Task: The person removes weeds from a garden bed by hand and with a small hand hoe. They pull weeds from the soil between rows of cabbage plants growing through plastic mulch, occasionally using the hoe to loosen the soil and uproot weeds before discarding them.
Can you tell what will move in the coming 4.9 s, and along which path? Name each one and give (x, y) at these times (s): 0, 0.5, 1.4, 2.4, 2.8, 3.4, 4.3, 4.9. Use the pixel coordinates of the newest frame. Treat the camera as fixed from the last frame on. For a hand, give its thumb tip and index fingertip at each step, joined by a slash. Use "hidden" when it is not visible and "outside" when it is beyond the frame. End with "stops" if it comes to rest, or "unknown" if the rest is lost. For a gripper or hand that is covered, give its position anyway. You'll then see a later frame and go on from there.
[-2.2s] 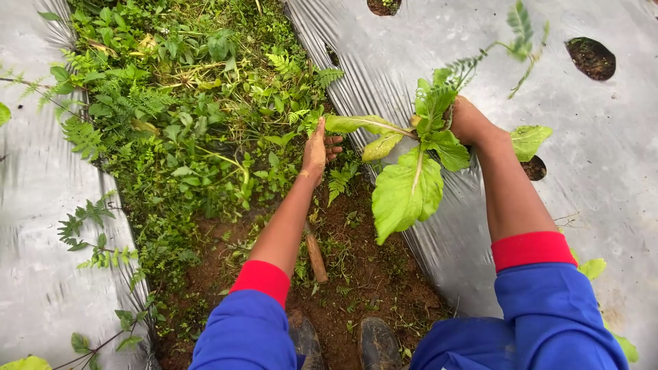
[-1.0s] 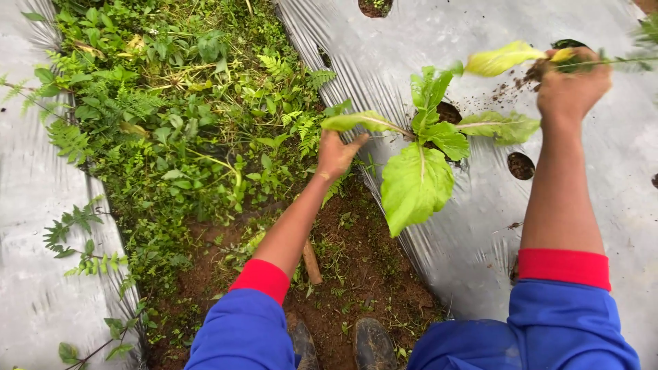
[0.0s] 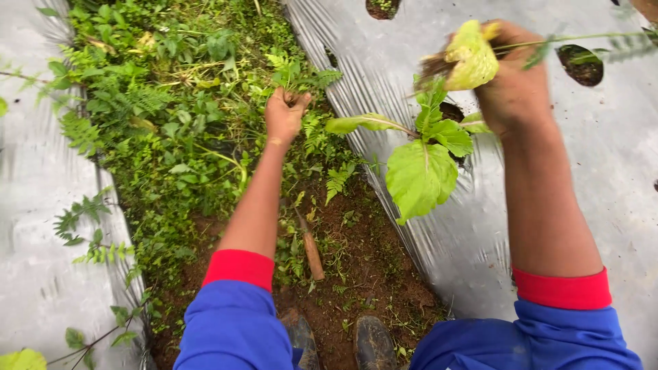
feathery weed bunch with yellow leaf: (483, 53) (214, 268) hidden (165, 288) stops
small green weed sprig: (293, 80) (196, 205) hidden hidden hidden hidden hidden hidden
weed with thick curved green stem: (236, 168) (236, 168) (236, 168) (237, 147) (254, 114) (265, 107) (270, 103) (272, 80)
left hand: (311, 96)/(293, 103) (215, 224)/(215, 250) (268, 118)/(265, 95) (251, 159)/(245, 167) (199, 116)/(214, 118) (176, 70)/(185, 62) (234, 54)/(247, 49) (210, 23)/(223, 16)
right hand: (450, 43)/(461, 43) (257, 263)/(257, 260) (220, 201)/(243, 177) (274, 231)/(277, 224) (278, 149)/(293, 124) (286, 144)/(280, 149) (263, 145)/(272, 166) (289, 156)/(284, 165)

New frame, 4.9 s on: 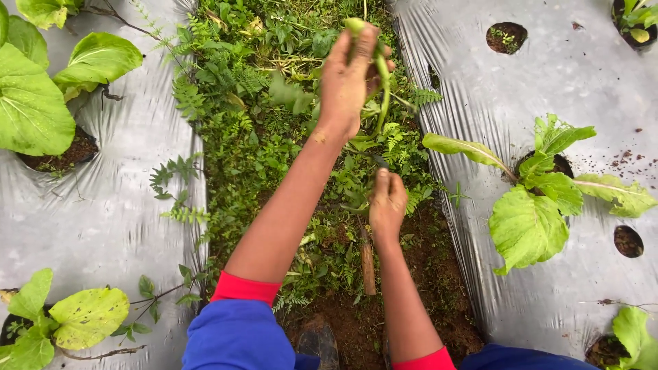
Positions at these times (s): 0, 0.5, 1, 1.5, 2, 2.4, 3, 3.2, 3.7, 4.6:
weed with thick curved green stem: (386, 95) (381, 109) (380, 104) (380, 111) (396, 117) (384, 113) (399, 113) (410, 120) (376, 110) (377, 112)
left hand: (369, 34)/(378, 29) (315, 63)/(323, 65) (324, 50)/(331, 49) (380, 63)/(380, 50) (388, 68)/(393, 61) (362, 55)/(366, 52) (402, 66)/(414, 61) (427, 83)/(436, 71) (359, 56)/(368, 51) (342, 65)/(351, 62)
right hand: (382, 172)/(372, 178) (373, 152)/(385, 151) (363, 168)/(367, 162) (357, 190)/(348, 194) (347, 180)/(350, 173) (364, 177)/(356, 169) (356, 176)/(351, 185) (358, 171)/(358, 183) (353, 176)/(348, 186) (396, 154)/(392, 152)

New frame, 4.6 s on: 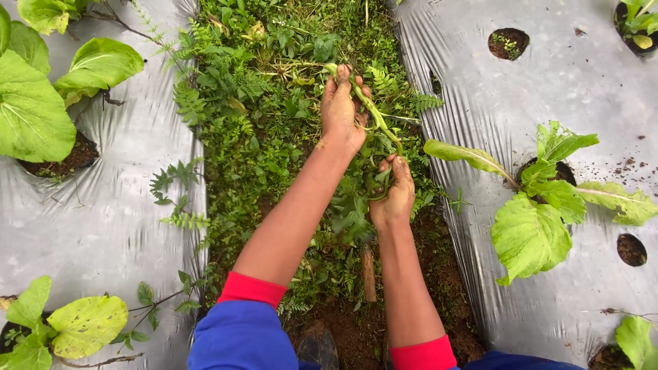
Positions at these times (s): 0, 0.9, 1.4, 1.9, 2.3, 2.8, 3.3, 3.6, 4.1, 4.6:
weed with thick curved green stem: (378, 118) (375, 132) (396, 106) (408, 112) (402, 137) (402, 151) (379, 180) (336, 230) (336, 216) (336, 216)
left hand: (343, 71)/(352, 67) (390, 91)/(399, 86) (395, 64)/(405, 62) (406, 84)/(417, 82) (418, 136)/(403, 148) (390, 146)/(373, 161) (331, 122)/(320, 140) (365, 177)/(350, 181) (375, 216)/(358, 209) (350, 199)/(343, 198)
right hand: (397, 160)/(393, 158) (353, 172)/(355, 195) (310, 238)/(318, 232) (397, 139)/(386, 144) (408, 148)/(386, 160) (414, 154)/(402, 176) (389, 187)/(375, 201) (320, 250)/(318, 245) (362, 242)/(368, 244) (422, 201)/(405, 197)

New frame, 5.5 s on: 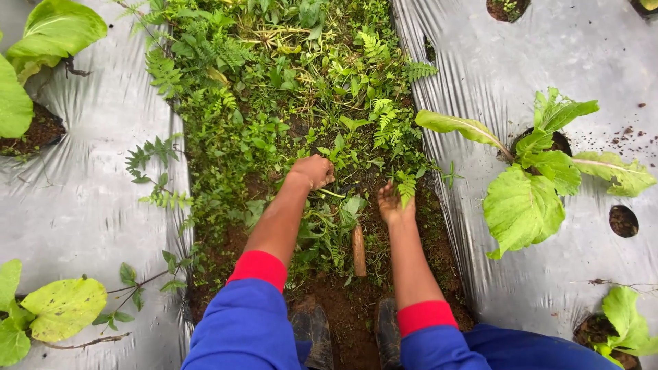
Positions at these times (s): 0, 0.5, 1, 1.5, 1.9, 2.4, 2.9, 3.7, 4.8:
small light-green fern weed: (405, 188) (406, 187) (400, 191) (379, 185) (402, 194) (415, 194) (392, 209) (415, 205) (418, 220)
left hand: (333, 179)/(323, 183) (329, 183)/(322, 184) (328, 186)/(321, 188) (347, 172)/(334, 178) (334, 177)/(326, 177) (328, 187)/(324, 188) (335, 186)/(323, 187) stops
right hand: (413, 196)/(395, 187) (407, 197)/(404, 196) (393, 199)/(387, 194) (377, 186)/(368, 189) (373, 173)/(355, 190) (395, 183)/(391, 187) (366, 202)/(363, 210) (400, 189)/(395, 191) (398, 197)/(397, 204)

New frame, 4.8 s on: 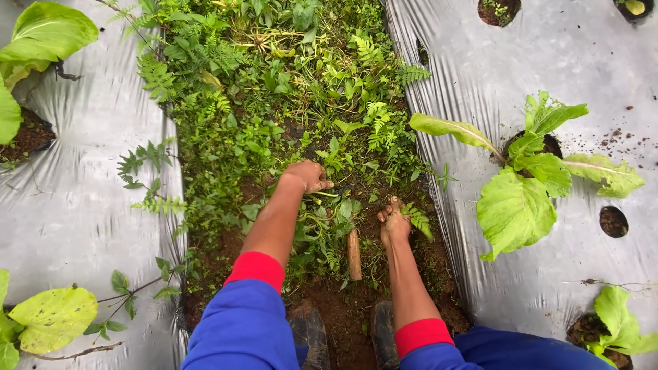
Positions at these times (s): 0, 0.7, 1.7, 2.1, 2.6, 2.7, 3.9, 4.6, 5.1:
small light-green fern weed: (415, 219) (414, 221) (414, 222) (414, 221) (401, 214) (377, 215) (359, 203) (392, 193) (384, 172)
left hand: (333, 185)/(320, 186) (332, 185)/(319, 187) (330, 185)/(318, 185) (329, 187)/(317, 185) (330, 186)/(318, 186) (330, 178)/(319, 179) (322, 194)/(318, 191) stops
right hand: (395, 197)/(394, 203) (406, 189)/(395, 183) (401, 195)/(388, 191) (397, 191)/(395, 188) (379, 199)/(372, 205) (355, 201)/(360, 212) (351, 221)/(352, 214) (391, 184)/(380, 187) (393, 168)/(386, 165)

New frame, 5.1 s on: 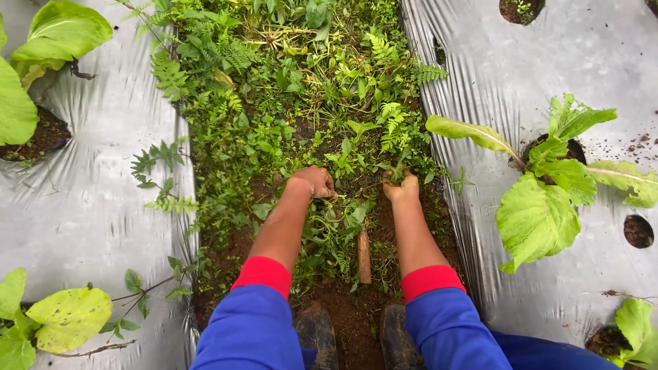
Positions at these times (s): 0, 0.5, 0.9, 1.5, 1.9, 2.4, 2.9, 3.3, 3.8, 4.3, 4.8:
small hand hoe with wooden handle: (363, 242) (363, 242) (363, 242) (363, 242) (363, 242) (363, 242) (355, 261) (424, 242) (414, 200) (426, 207) (411, 210)
small light-green fern weed: (397, 175) (401, 193) (402, 198) (397, 185) (383, 193) (365, 201) hidden hidden hidden hidden hidden
left hand: (331, 196)/(329, 196) (332, 197)/(331, 197) (335, 198)/(331, 197) (337, 196)/(332, 194) (353, 181)/(340, 183) (402, 157)/(384, 166) (389, 172)/(388, 170) (376, 181)/(382, 179) (379, 192)/(377, 195) (375, 194)/(373, 196) (362, 199)/(361, 198)
right hand: (407, 171)/(400, 168) (403, 182)/(394, 183) (400, 185)/(390, 188) (407, 178)/(400, 173) (385, 184)/(374, 185) (372, 213)/(379, 213) (344, 262)/(356, 246) (398, 253)/(390, 263) (399, 218)/(401, 212) (406, 219)/(406, 226) (397, 217)/(385, 230)

